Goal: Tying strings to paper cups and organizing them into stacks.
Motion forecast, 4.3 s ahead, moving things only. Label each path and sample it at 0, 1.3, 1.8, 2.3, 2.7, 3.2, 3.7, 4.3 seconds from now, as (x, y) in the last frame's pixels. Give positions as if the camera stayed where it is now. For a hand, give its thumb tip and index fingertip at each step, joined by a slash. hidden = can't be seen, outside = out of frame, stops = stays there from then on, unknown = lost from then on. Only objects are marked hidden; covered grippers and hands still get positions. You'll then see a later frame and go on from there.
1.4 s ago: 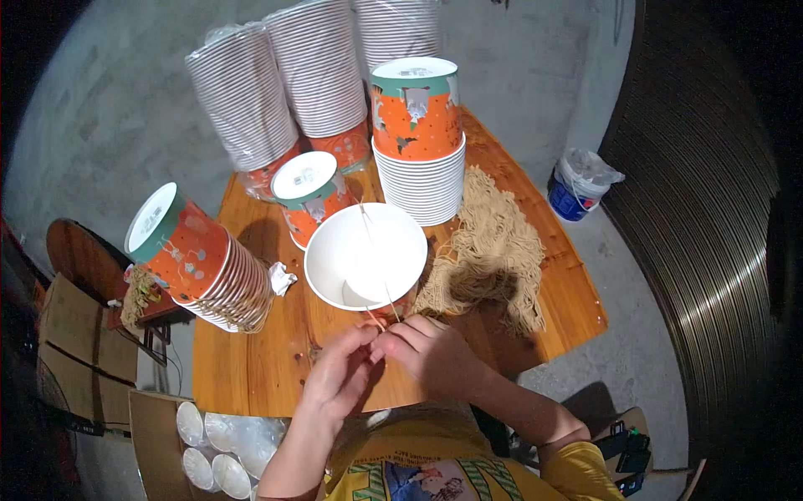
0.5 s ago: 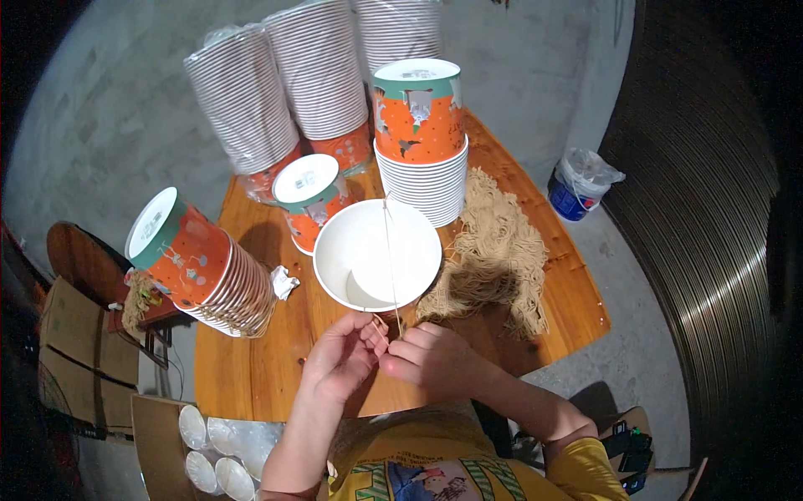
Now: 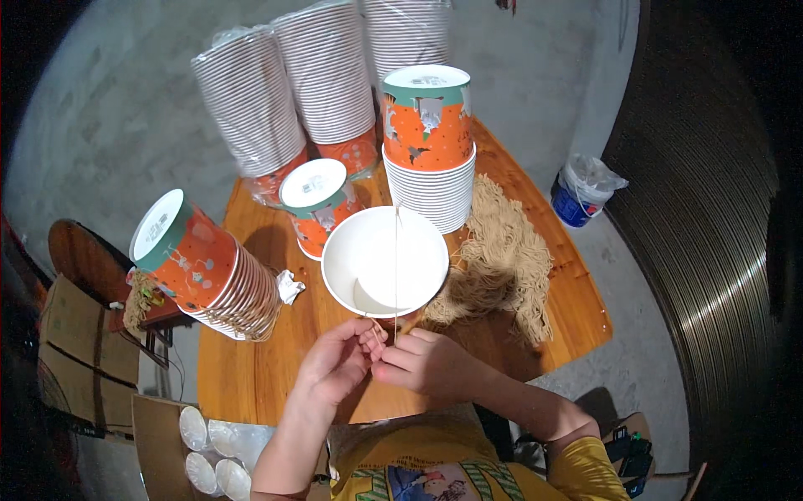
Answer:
orange paper cup with string handle: (384, 262) (114, 206) (151, 230) (174, 246) stops
orange paper cup: (320, 203) (320, 203) (320, 203) (320, 203) (320, 203) (315, 212) (311, 204) (290, 168)
piece of beige string: (397, 278) (187, 239) (211, 265) (229, 288) (238, 288) hidden hidden hidden
left hand: (365, 320)/(372, 325) (119, 232)/(74, 207) (163, 264)/(115, 248) (170, 280)/(140, 251) (180, 281)/(152, 254) (277, 293)/(277, 281) (292, 252)/(300, 249) (263, 229)/(275, 222)
right hand: (391, 375)/(383, 367) (203, 151)/(207, 154) (214, 207)/(216, 207) (233, 253)/(240, 240) (240, 253)/(247, 238) (322, 209)/(321, 200) (329, 191)/(332, 179) (309, 175)/(304, 153)

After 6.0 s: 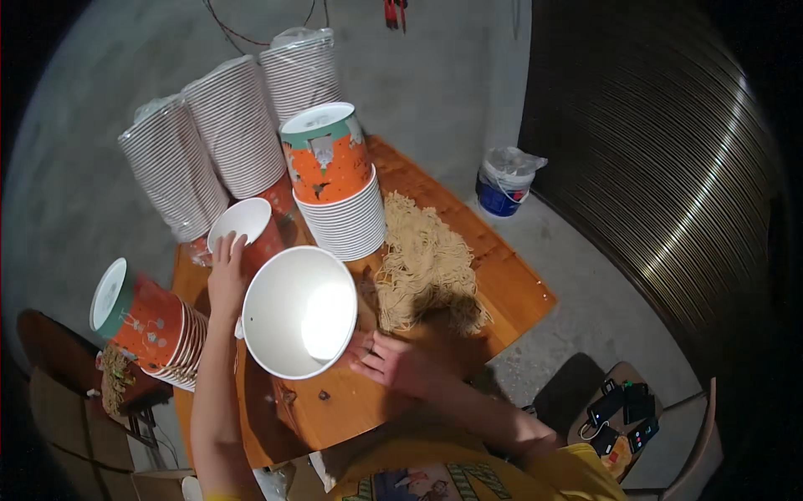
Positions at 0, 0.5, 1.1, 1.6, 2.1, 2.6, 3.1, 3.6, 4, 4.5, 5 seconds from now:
orange paper cup: (302, 312) (280, 317) (286, 311) (285, 315) (285, 315) (285, 315) (285, 315) (285, 310) (283, 308) (280, 307) (272, 305)
piece of beige string: hidden hidden hidden hidden (341, 406) (338, 389) (349, 359) (334, 336) (327, 338) (323, 337) (312, 325)
left hand: (239, 263)/(239, 240) (286, 384)/(289, 357) (291, 375)/(294, 345) (356, 411)/(358, 394) (331, 418)/(335, 409) (334, 401)/(330, 390) (325, 370)/(313, 358) (307, 356)/(314, 328) (303, 358)/(312, 332) (310, 337)/(314, 336) (304, 324)/(301, 324)
right hand: (371, 365)/(353, 353) (369, 361)/(355, 347) (403, 316)/(404, 308) (398, 332)/(398, 324) (351, 412)/(348, 403) (369, 385)/(368, 365) (357, 367)/(357, 363) (342, 341)/(346, 336) (337, 344)/(340, 338) (332, 341)/(334, 336) (330, 332)/(330, 317)

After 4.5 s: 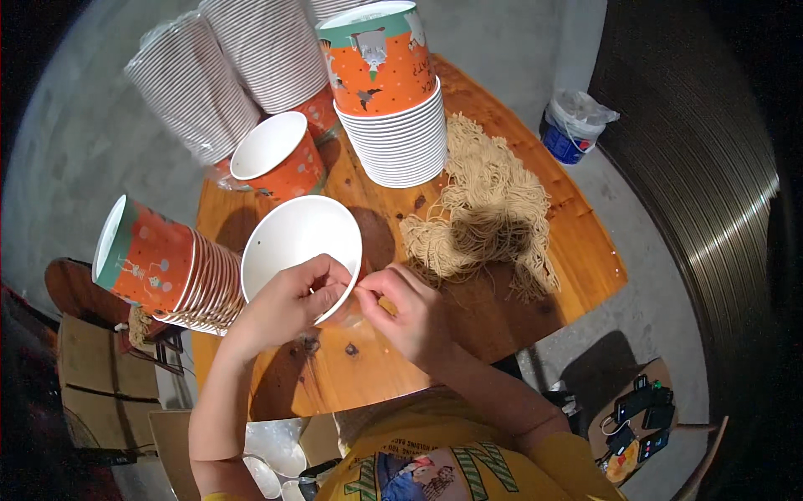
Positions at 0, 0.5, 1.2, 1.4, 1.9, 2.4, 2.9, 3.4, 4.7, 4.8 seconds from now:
orange paper cup: (301, 250) (276, 256) stops
piece of beige string: (356, 287) (343, 273) (349, 267) (342, 282) (343, 265) (351, 259) (376, 278) (365, 286) (379, 276) (383, 278)
left hand: (341, 286)/(346, 283) (333, 271)/(329, 271) (350, 283)/(353, 258) (347, 278)/(351, 269) (349, 294)/(356, 284) (356, 297)/(363, 293) (365, 284)/(370, 283) (360, 280)/(367, 273) (370, 291)/(362, 283) (370, 289)/(360, 281)
right hand: (367, 292)/(370, 287) (366, 282)/(367, 263) (351, 276)/(353, 276) (345, 283)/(348, 283) (323, 208)/(313, 234) (358, 222)/(352, 230) (379, 296)/(392, 288) (375, 298)/(374, 294) (381, 284)/(389, 280) (379, 285)/(389, 280)

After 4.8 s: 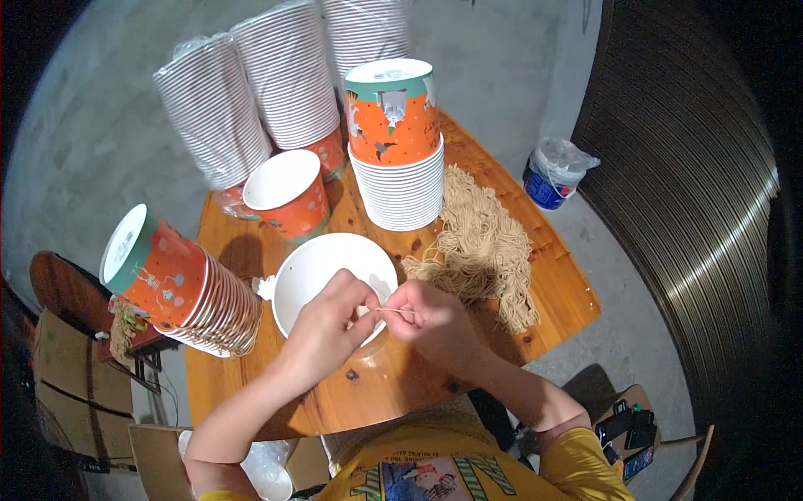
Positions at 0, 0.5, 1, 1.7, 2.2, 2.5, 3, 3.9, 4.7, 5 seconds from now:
left hand: (376, 318)/(368, 311) (372, 318)/(363, 314) (377, 316)/(365, 300) (381, 313)/(368, 289) (379, 313)/(365, 290) (377, 313)/(367, 289) (379, 315)/(371, 288) (380, 314)/(369, 292) (382, 317)/(378, 301) (377, 317)/(372, 311)
right hand: (383, 315)/(393, 312) (385, 319)/(397, 316) (387, 310)/(396, 305) (400, 315)/(396, 310) (393, 317)/(391, 314) (395, 312)/(395, 300) (398, 312)/(397, 303) (393, 305)/(395, 304) (391, 303)/(395, 297) (404, 304)/(410, 302)

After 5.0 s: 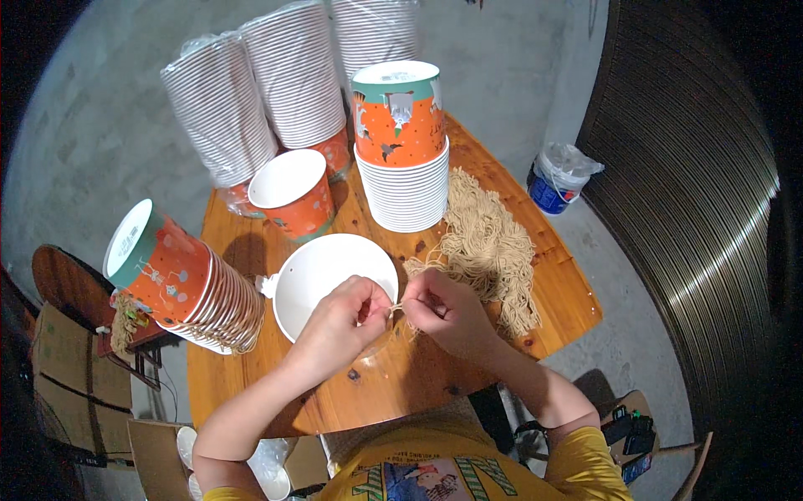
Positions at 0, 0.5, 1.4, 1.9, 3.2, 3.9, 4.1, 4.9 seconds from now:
orange paper cup: (334, 278) (334, 278) (334, 278) (334, 278) (334, 278) (327, 312) stops
piece of beige string: (395, 308) (394, 321) (345, 350) (350, 350) (350, 337) (352, 246) (363, 259) (400, 276)
left hand: (381, 317)/(377, 310) (378, 309)/(372, 303) (329, 346)/(335, 344) (343, 350)/(358, 353) (359, 370)/(359, 350) (284, 298)/(278, 314) (281, 296)/(276, 305) (375, 390)/(376, 383)
right hand: (408, 305)/(415, 303) (404, 333)/(406, 333) (354, 378)/(351, 386) (358, 381)/(356, 388) (375, 385)/(359, 382) (416, 219)/(407, 246) (406, 239)/(401, 259) (426, 275)/(411, 296)

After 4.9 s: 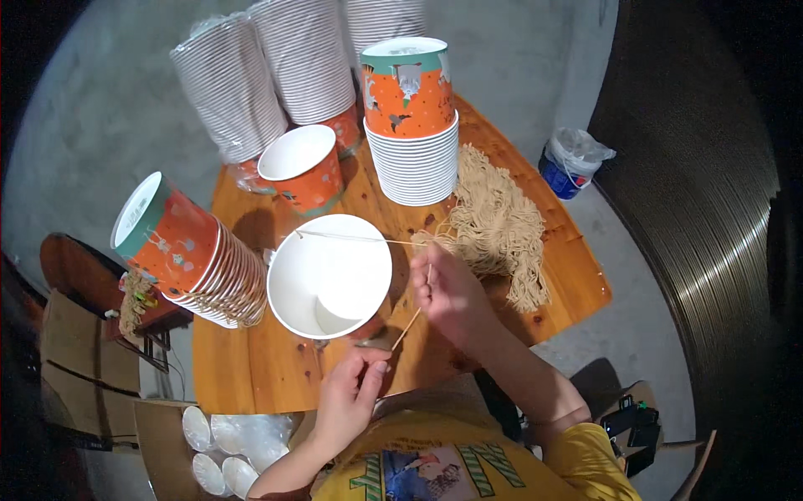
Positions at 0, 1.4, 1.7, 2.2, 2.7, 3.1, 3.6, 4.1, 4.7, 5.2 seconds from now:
orange paper cup: (330, 277) (333, 271) (332, 269) (326, 263) (319, 253) stops
piece of beige string: (408, 244) (355, 230) (354, 228) (346, 230) (346, 234) (340, 233) (322, 246) (335, 244) (335, 245) (345, 242)
left hand: (380, 362)/(380, 355) (340, 339)/(342, 320) (334, 319)/(343, 304) (355, 316)/(354, 317) (355, 288)/(356, 289) (361, 296)/(367, 273) (364, 292)/(369, 289) (373, 300)/(379, 299) (376, 300)/(383, 297) (392, 291)/(393, 291)
right hand: (434, 243)/(419, 265) (367, 337)/(380, 332) (365, 330)/(377, 325) (364, 325)/(376, 321) (374, 303)/(376, 295) (368, 293)/(372, 292) (376, 296)/(369, 289) (369, 274)/(363, 259) (361, 276)/(357, 261) (382, 256)/(382, 244)

